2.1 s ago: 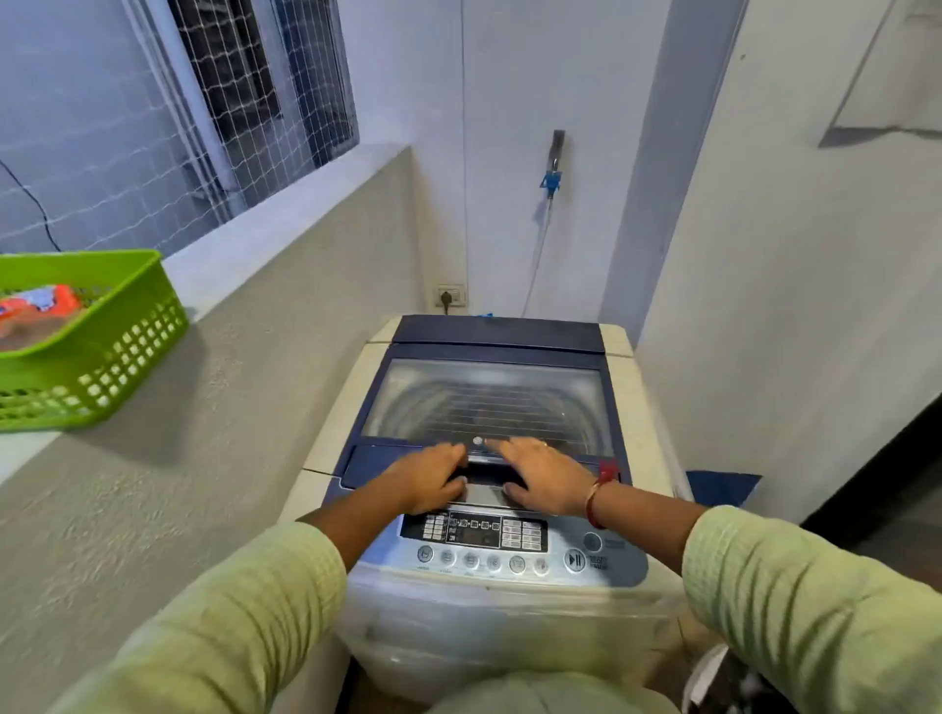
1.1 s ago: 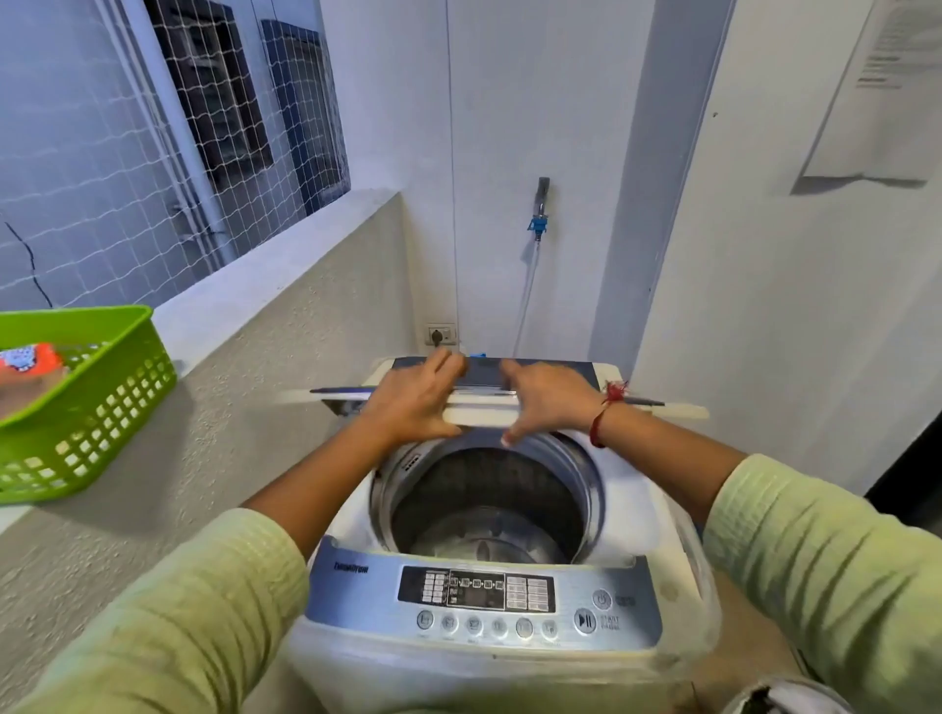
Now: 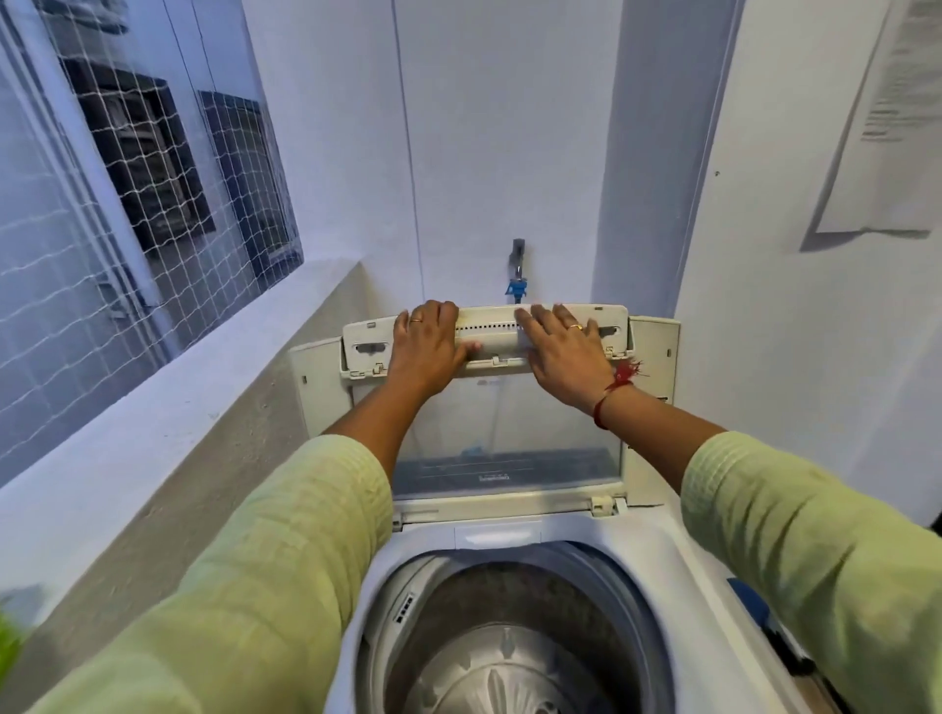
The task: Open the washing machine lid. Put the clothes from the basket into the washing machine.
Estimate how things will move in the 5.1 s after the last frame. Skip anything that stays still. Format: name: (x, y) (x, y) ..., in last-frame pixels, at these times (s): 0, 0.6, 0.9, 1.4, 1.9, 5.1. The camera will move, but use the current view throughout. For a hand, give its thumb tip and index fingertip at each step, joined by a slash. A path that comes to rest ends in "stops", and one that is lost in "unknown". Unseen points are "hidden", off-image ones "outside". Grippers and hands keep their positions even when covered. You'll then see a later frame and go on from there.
washing machine lid: (493, 412) (491, 417) (466, 401) stops
blue plaid shirt: hidden hidden hidden outside outside (523, 560)
left hand: (475, 338)/(452, 311) (472, 418)/(457, 351) (495, 429)/(465, 361) (817, 664)/(771, 567) outside (515, 528)/(484, 514)
right hand: (528, 351)/(522, 311) (516, 384)/(529, 315) (532, 396)/(553, 324) (894, 665)/(884, 564) outside (631, 565)/(618, 443)

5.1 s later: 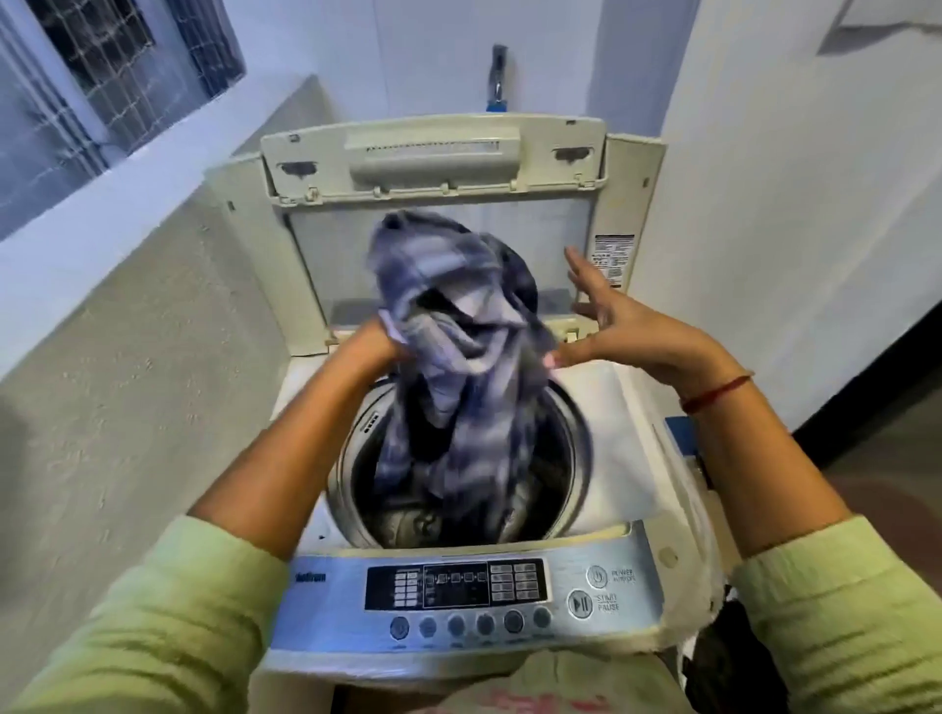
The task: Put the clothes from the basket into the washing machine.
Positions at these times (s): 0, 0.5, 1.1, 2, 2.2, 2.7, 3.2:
blue plaid shirt: (459, 368) (492, 379) (516, 480) (464, 496) (469, 507) stops
left hand: (450, 337)/(424, 328) (363, 306)/(350, 305) (470, 535)/(482, 494) (447, 554)/(440, 557) (485, 470)/(484, 469) (932, 600)/(921, 574) (764, 705)/(766, 681)
right hand: (546, 363)/(555, 257) (605, 284)/(595, 250) (537, 431)/(516, 444) (491, 449)/(491, 443) (528, 422)/(521, 416) outside/(936, 548) outside/(849, 683)

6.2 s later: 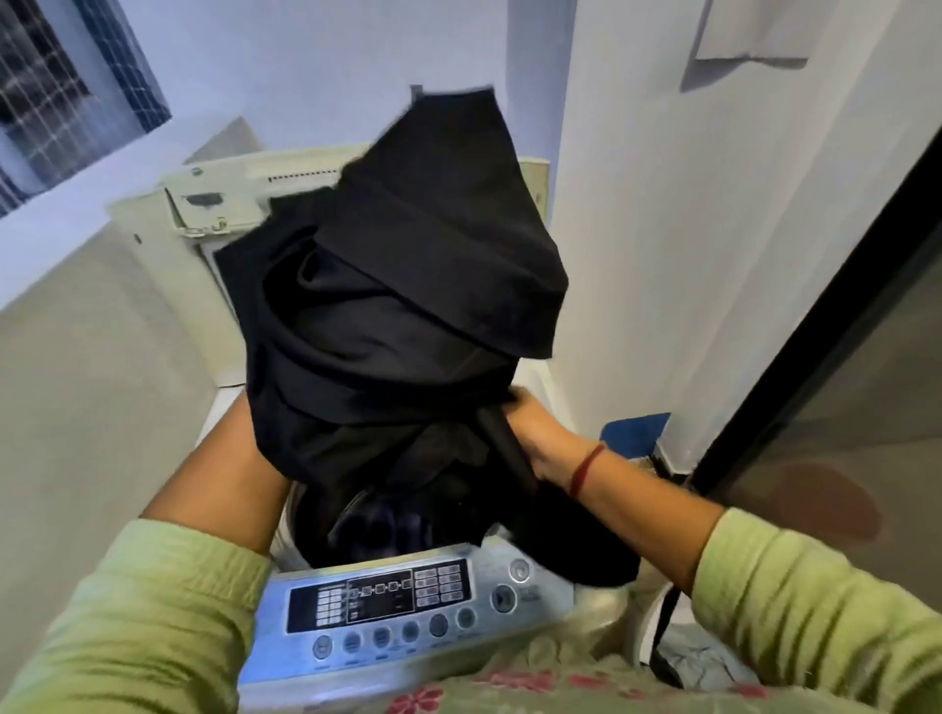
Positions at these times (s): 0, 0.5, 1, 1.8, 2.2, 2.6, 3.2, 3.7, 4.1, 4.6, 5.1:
black trousers: hidden hidden (416, 384) (357, 408) (363, 415) (436, 417) (440, 402) (434, 432) (421, 437) (360, 489) (381, 418)

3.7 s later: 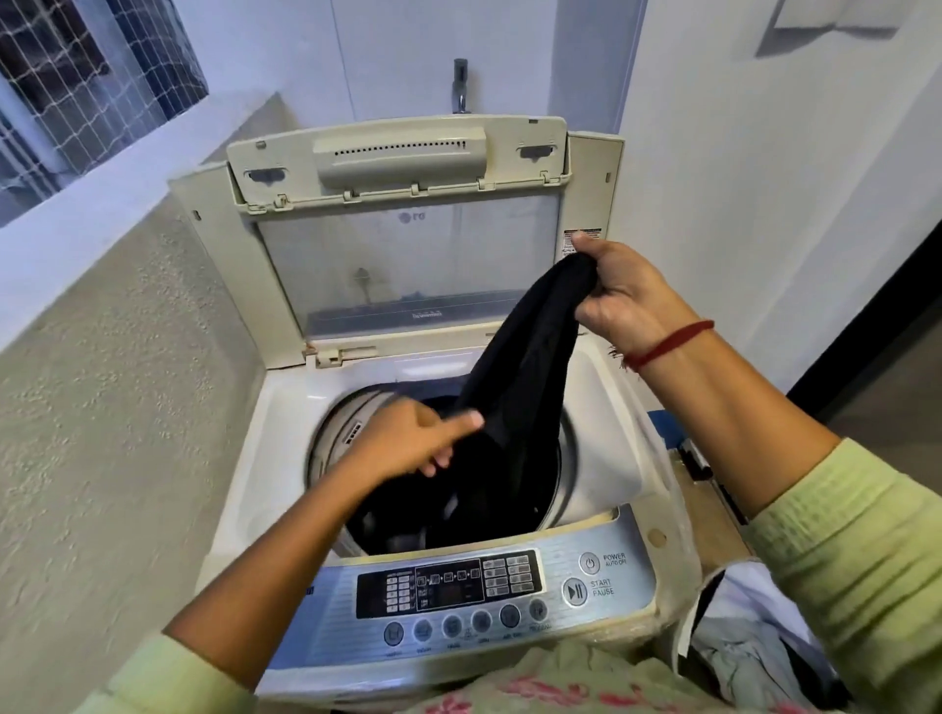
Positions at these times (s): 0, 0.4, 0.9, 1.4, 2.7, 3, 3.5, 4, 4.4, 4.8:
black trousers: (508, 420) (491, 430) (441, 497) (450, 424) (405, 486) stops
grey and blue polo shirt: (743, 660) (743, 660) (743, 660) (743, 660) (743, 660) (743, 660) (743, 660) (796, 654) (867, 634) outside
left hand: (481, 421)/(453, 450) (425, 381)/(443, 364) (465, 401)/(462, 394) (395, 306)/(410, 277) (584, 381)/(587, 379) (892, 623)/(884, 613) (759, 686)/(741, 673) (737, 685)/(728, 685) (771, 654)/(767, 658) (886, 614)/(860, 604)
right hand: (563, 237)/(565, 244) (559, 251)/(558, 251) (502, 494)/(492, 489) (496, 305)/(488, 280) (892, 468)/(875, 456) outside (822, 708)/(832, 699) (803, 697)/(799, 704) (837, 700)/(834, 696) (891, 630)/(895, 636)

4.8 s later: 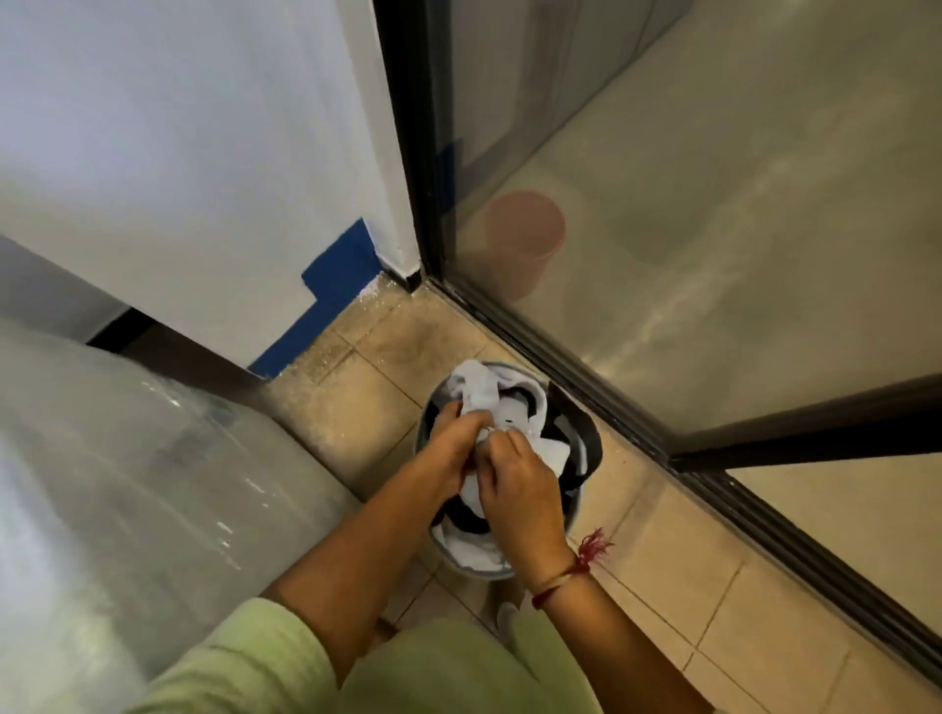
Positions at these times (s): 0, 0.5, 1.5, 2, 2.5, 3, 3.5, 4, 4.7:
grey and blue polo shirt: (493, 412) (401, 439) hidden hidden hidden hidden outside hidden outside
left hand: (495, 411)/(487, 402) (367, 336)/(353, 373) unknown
right hand: (481, 454)/(485, 459) (497, 429)/(581, 335) unknown

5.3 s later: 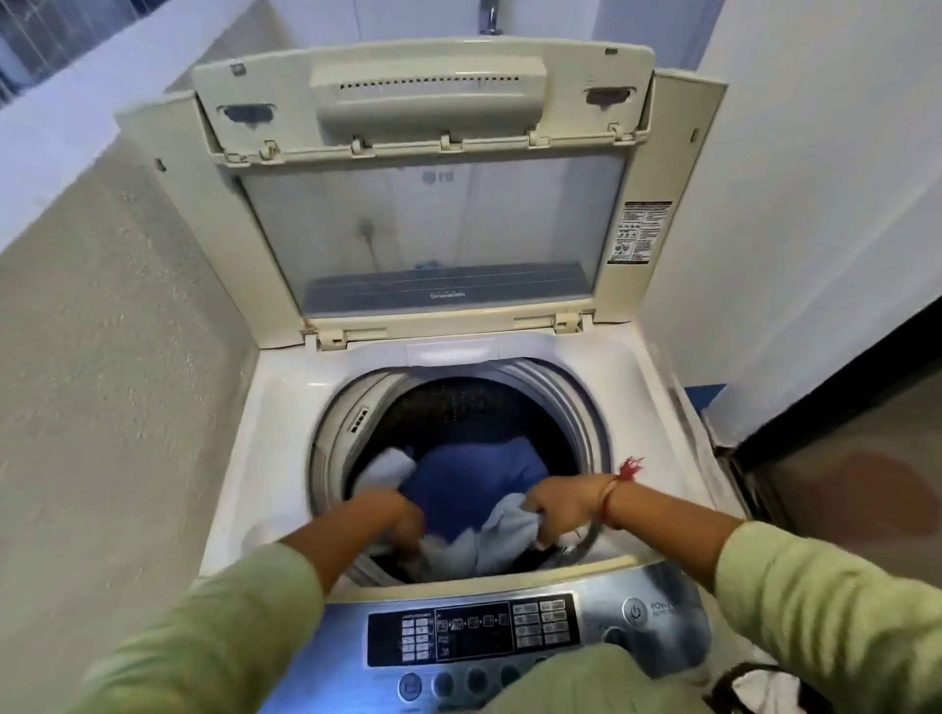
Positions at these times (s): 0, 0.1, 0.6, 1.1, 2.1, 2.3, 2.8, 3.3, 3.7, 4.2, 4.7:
grey and blue polo shirt: (464, 501) (468, 530) (473, 519) stops
olive green t-shirt: hidden hidden hidden (817, 709) (712, 676) (692, 673) (748, 670) outside outside (727, 420) (502, 407)
left hand: (403, 549)/(400, 539) (409, 568)/(400, 549) (434, 528)/(427, 522) (650, 384)/(655, 388) (729, 658)/(738, 634) (705, 656)/(724, 632) (795, 657)/(803, 660) outside outside (388, 164)/(412, 176) (183, 219)/(215, 248)
right hand: (541, 546)/(545, 532) (533, 554)/(538, 536) (526, 443)/(517, 440) (890, 452)/(869, 436) outside/(769, 691) (742, 694)/(742, 663) (760, 693)/(787, 661) (889, 662)/(892, 665) outside outside/(906, 432) (848, 191)/(800, 236)

